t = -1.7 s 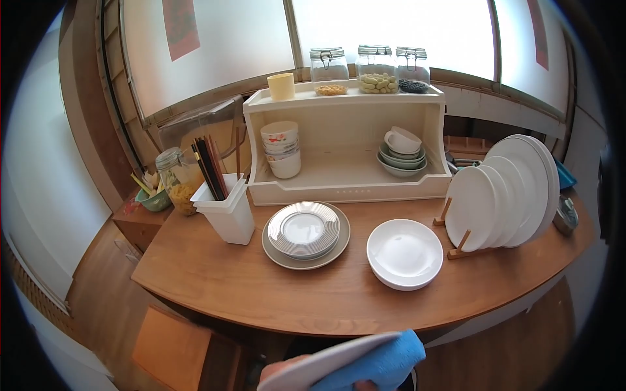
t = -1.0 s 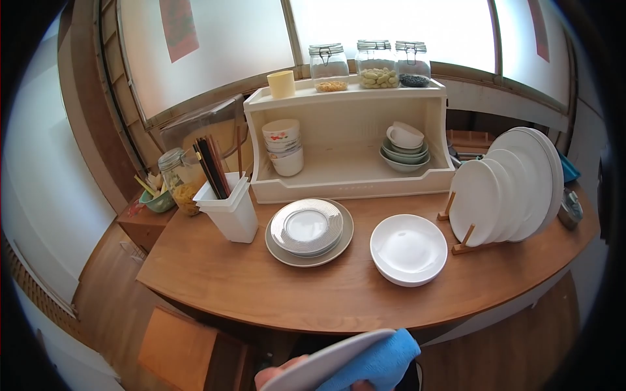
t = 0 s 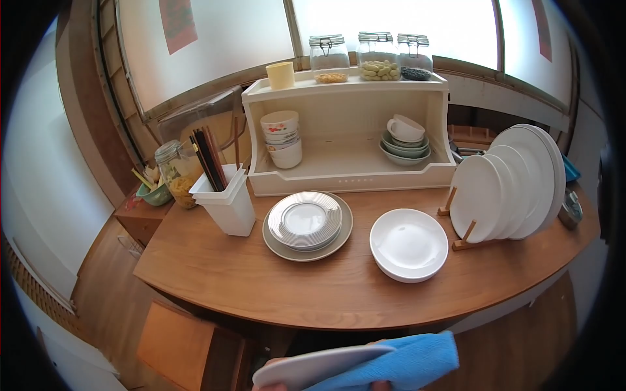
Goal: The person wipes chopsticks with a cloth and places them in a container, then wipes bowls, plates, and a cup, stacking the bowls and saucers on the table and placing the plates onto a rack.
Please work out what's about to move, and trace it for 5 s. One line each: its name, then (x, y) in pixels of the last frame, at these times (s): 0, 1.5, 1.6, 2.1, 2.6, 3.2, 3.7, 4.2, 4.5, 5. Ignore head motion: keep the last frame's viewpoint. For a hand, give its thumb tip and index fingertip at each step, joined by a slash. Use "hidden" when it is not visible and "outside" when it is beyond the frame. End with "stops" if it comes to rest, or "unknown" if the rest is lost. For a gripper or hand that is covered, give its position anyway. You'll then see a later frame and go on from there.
blue cloth: (406, 362) (386, 371) (381, 373) (365, 367) (393, 358) (379, 368) (374, 360) (382, 360) (363, 366) (473, 320)
plain white plate: (321, 368) (313, 374) (312, 378) (317, 356) (311, 367) (304, 367) (319, 342) (306, 370) (314, 341) (377, 254)
left hand: (273, 382)/(293, 353) (255, 386)/(290, 360) outside/(303, 365) (265, 375)/(281, 349) (278, 375)/(295, 353) (280, 373)/(298, 350) (281, 368)/(301, 350) (296, 371)/(305, 349) (266, 345)/(277, 327) (347, 236)/(353, 234)
right hand: outside/(347, 364) outside/(351, 370) outside/(359, 367) (354, 381)/(348, 365) (341, 385)/(335, 371) (365, 388)/(357, 355) (355, 377)/(354, 338) (370, 376)/(368, 337) (340, 383)/(340, 360) (453, 340)/(445, 320)

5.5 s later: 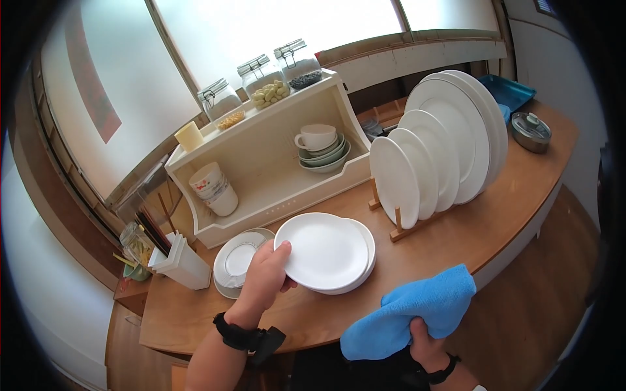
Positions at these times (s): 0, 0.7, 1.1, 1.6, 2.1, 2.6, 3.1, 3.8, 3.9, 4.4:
blue cloth: (411, 310) (406, 317) (409, 317) (408, 318) (403, 319) (317, 362) (334, 379) (337, 379) (337, 375) (304, 384)
plate with silver-striped rim: (240, 259) (240, 259) (240, 259) (241, 259) (224, 267) (267, 374) (275, 385) (255, 386) (261, 382) outside
left hand: (285, 241)/(296, 250) (293, 251)/(295, 267) (293, 266)/(285, 256) (226, 270)/(211, 265) (206, 272)/(208, 270) (257, 384)/(258, 363) outside/(260, 375) outside/(232, 383) outside/(240, 375) outside/(245, 376)
right hand: (416, 320)/(409, 302) (404, 327)/(396, 312) (411, 326)/(405, 313) (408, 327)/(402, 318) (401, 329)/(397, 316) (317, 390)/(309, 338) outside/(283, 368) (298, 389)/(286, 375) (286, 389)/(275, 376) (296, 385)/(285, 372)

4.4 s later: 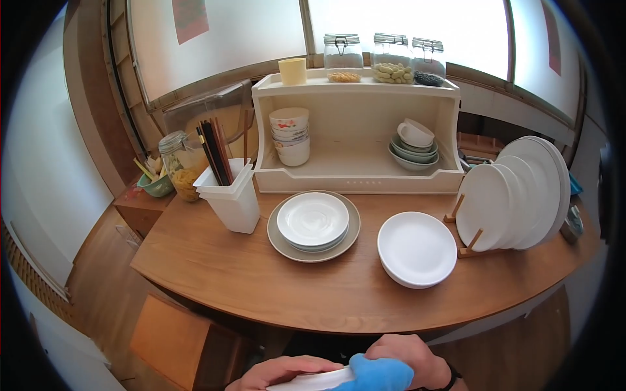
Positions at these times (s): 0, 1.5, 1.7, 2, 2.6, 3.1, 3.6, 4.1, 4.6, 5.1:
blue cloth: (379, 375) (365, 347) (341, 353) (365, 353) (315, 338) (327, 324) (361, 302) (381, 336) (372, 362) (464, 326)
plate with silver-striped rim: (315, 381) (293, 348) (306, 327) (292, 323) (306, 335) (293, 323) (302, 331) (304, 342) (292, 349) (378, 289)
left hand: outside/(320, 362) (273, 363)/(289, 336) (263, 348)/(285, 324) (248, 340)/(271, 319) (234, 366)/(274, 335) (230, 354)/(265, 319) (241, 352)/(265, 315) (235, 369)/(251, 334) (229, 365)/(257, 334) (316, 293)/(324, 282)
right hand: (365, 376)/(363, 360) (354, 370)/(351, 332) (336, 368)/(351, 329) (351, 373)/(381, 320) (329, 362)/(326, 336) (330, 345)/(337, 316) (358, 320)/(380, 289) (364, 367)/(372, 311) (337, 385)/(351, 346) (449, 337)/(452, 307)

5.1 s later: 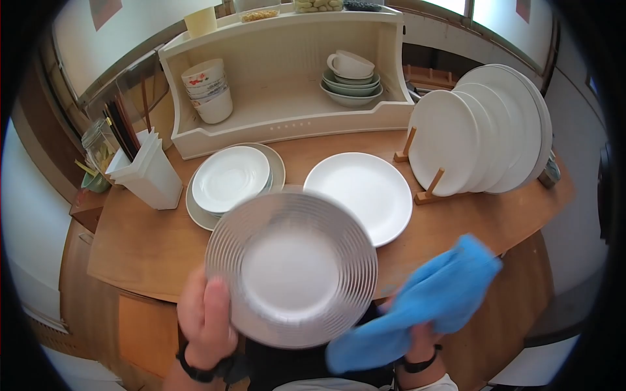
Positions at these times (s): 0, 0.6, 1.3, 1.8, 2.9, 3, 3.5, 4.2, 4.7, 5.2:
blue cloth: (430, 301) (442, 273) (430, 276) (431, 278) (363, 320) (324, 323) (332, 339) (355, 347) (355, 350) (312, 339)
plate with silver-striped rim: (291, 269) (350, 195) (359, 199) stops
white saucer: (231, 179) (231, 179) (231, 179) (235, 177) (277, 328) (283, 347) (262, 335) (270, 346) (268, 348) (248, 356)
left hand: (213, 281)/(230, 261) (307, 177)/(321, 174) (308, 179)/(300, 176) (210, 179)/(197, 170) (225, 337)/(221, 302) (242, 364)/(242, 328) (210, 352)/(213, 314) (224, 368)/(217, 326) (227, 374)/(227, 330) (218, 374)/(229, 331)
right hand: (411, 319)/(412, 275) (428, 283)/(429, 269) (415, 284)/(426, 262) (418, 285)/(437, 259) (329, 359)/(360, 280) (308, 361)/(326, 285) (279, 359)/(280, 320) (283, 376)/(286, 318) (296, 390)/(291, 324) (295, 389)/(272, 329)

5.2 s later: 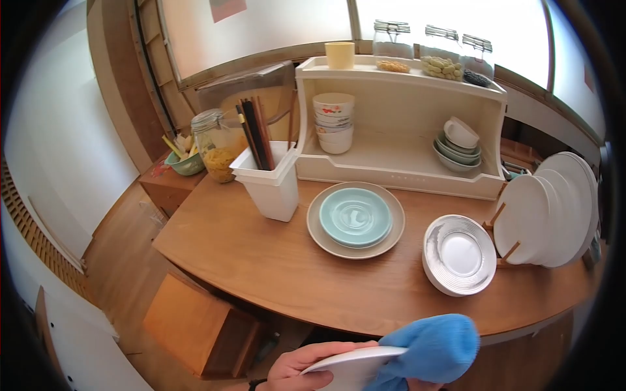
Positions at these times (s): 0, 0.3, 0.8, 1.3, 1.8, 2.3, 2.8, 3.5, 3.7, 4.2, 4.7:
blue cloth: (430, 350) (414, 356) (412, 364) (414, 353) (410, 342) (405, 355) (333, 368) (361, 352) (385, 338) (336, 376) (429, 346)
white saucer: (352, 367) (343, 361) (339, 358) (343, 368) (341, 359) (328, 316) (348, 330) (335, 339) (348, 357) (334, 329) (357, 346)
left hand: (330, 379)/(353, 342) (306, 385)/(304, 336) (311, 381)/(319, 331) (322, 369)/(339, 336) (311, 357)/(332, 320) (285, 324)/(305, 298) (291, 352)/(325, 334) (282, 355)/(309, 319) (309, 370)/(330, 327) (273, 339)/(304, 317) (298, 362)/(315, 326)
right hand: (406, 390)/(394, 343) (378, 381)/(375, 342) (369, 376)/(373, 346) (382, 378)/(387, 343) (396, 361)/(407, 321) (384, 377)/(408, 336) (350, 384)/(353, 365) (377, 366)/(381, 337) (392, 350)/(407, 321) (363, 390)/(360, 362) (401, 377)/(428, 322)

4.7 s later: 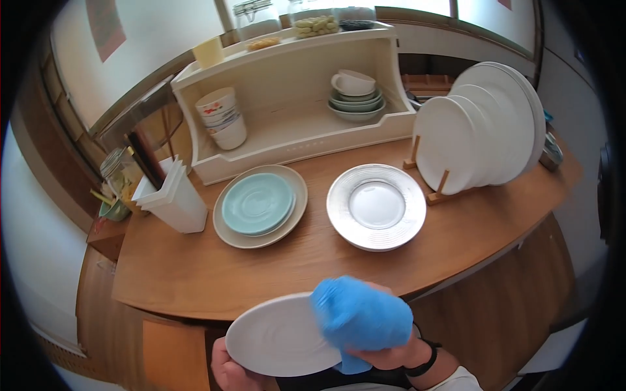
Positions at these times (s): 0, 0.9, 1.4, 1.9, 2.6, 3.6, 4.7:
blue cloth: (360, 318) (469, 270) (467, 271) (464, 257) (451, 251) (446, 265) (364, 344)
white saucer: (286, 334) (362, 196) (377, 195) (376, 199) stops
light teal saucer: (257, 202) (257, 202) (257, 202) (257, 202) (257, 202) (244, 207) (297, 354)
left hand: (227, 364)/(241, 325) (316, 182)/(326, 183) (339, 173)/(340, 184) (340, 183)/(340, 190) (265, 195)/(253, 184) (207, 212)/(209, 202) (280, 375)/(289, 337)
right hand: (343, 358)/(346, 293) (474, 285)/(467, 265) (450, 290)/(452, 270) (451, 275)/(459, 252) (445, 270)/(447, 247) (427, 283)/(429, 266) (341, 344)/(339, 321)

